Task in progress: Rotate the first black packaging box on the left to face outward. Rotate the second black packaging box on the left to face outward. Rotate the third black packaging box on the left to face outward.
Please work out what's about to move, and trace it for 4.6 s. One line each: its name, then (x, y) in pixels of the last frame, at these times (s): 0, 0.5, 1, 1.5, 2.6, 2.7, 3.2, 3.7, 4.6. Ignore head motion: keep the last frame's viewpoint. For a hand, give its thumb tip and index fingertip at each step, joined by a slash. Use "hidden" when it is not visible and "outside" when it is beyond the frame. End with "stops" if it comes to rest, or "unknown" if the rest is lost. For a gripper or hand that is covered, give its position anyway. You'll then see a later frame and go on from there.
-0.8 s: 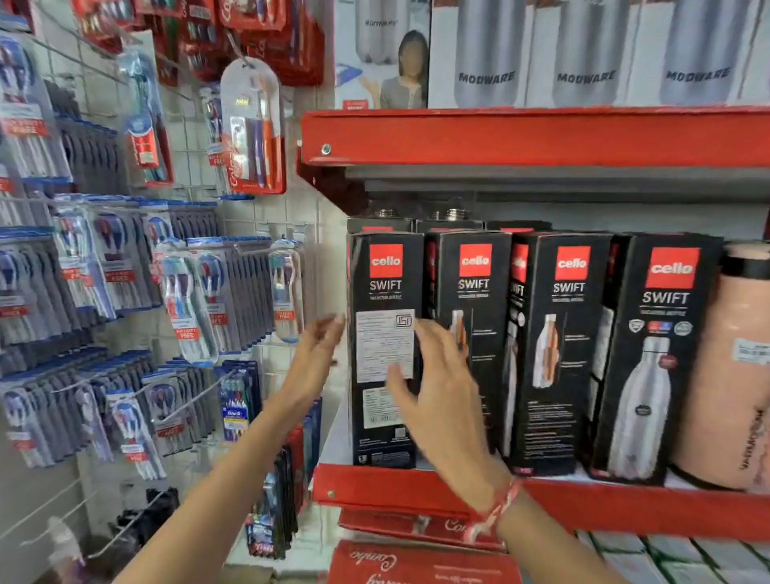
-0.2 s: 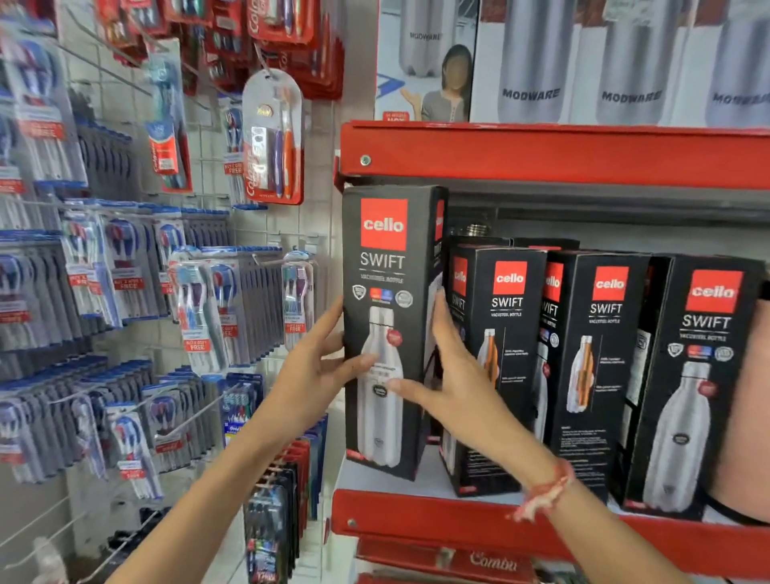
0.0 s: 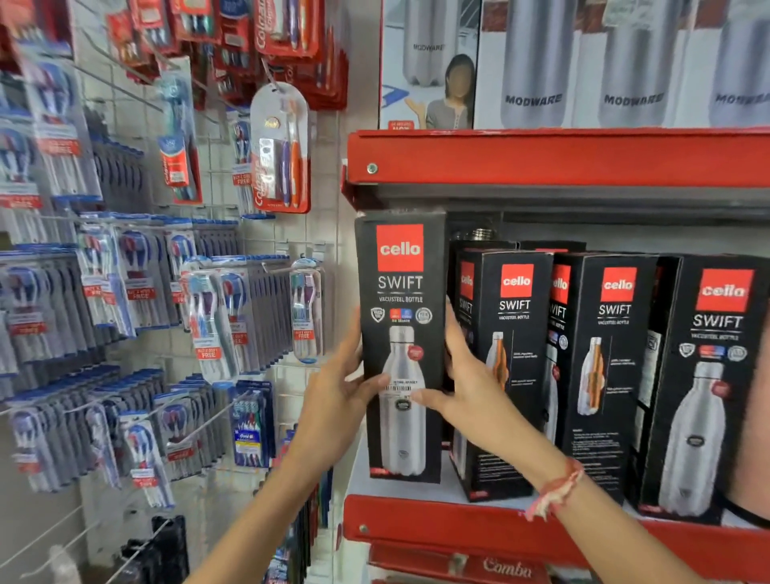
black Cello Swift bottle box: (403, 347) (409, 370) stops
black Cello Swift bottle box: (503, 371) (503, 371) (504, 370) (527, 348) (496, 371) (504, 372) stops
black Cello Swift bottle box: (598, 378) (598, 378) (598, 378) (598, 378) (598, 378) (598, 378) (624, 369) (599, 350) (601, 373)
left hand: (383, 378)/(364, 307) (392, 396)/(375, 332) (397, 381)/(380, 343) (506, 399)/(487, 326) (475, 398)/(456, 341) (482, 388)/(479, 346) (558, 399)/(537, 354) (609, 399)/(562, 325) (561, 396)/(542, 353)
right hand: (408, 395)/(442, 294) (419, 407)/(443, 331) (456, 393)/(543, 346) (545, 396)/(589, 299) (552, 385)/(559, 339) (575, 387)/(613, 336) (584, 409)/(675, 338) (621, 407)/(660, 303) (590, 379)/(634, 313)

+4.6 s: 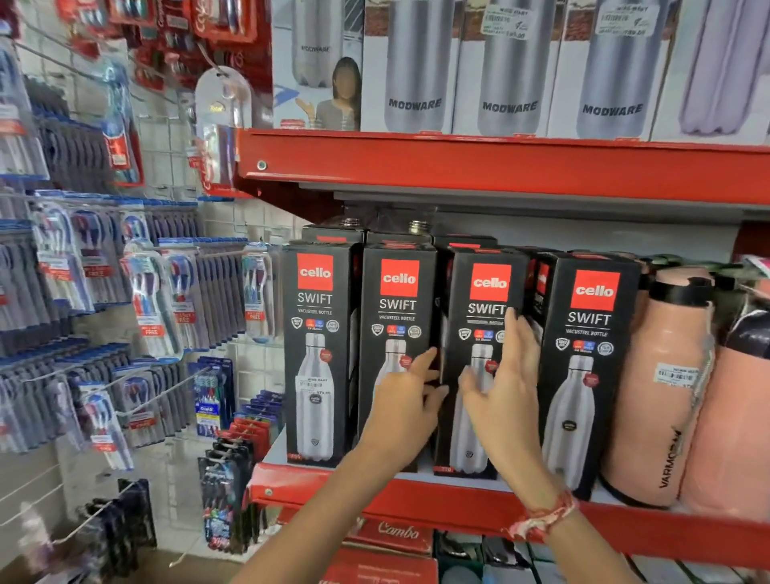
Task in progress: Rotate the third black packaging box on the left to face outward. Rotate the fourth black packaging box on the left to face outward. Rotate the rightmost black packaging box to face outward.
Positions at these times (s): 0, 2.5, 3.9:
left hand: (442, 381)/(435, 341) (348, 426)/(378, 461) (468, 444)/(469, 449)
right hand: (470, 367)/(511, 308) (417, 427)/(419, 406) (526, 455)/(532, 437)

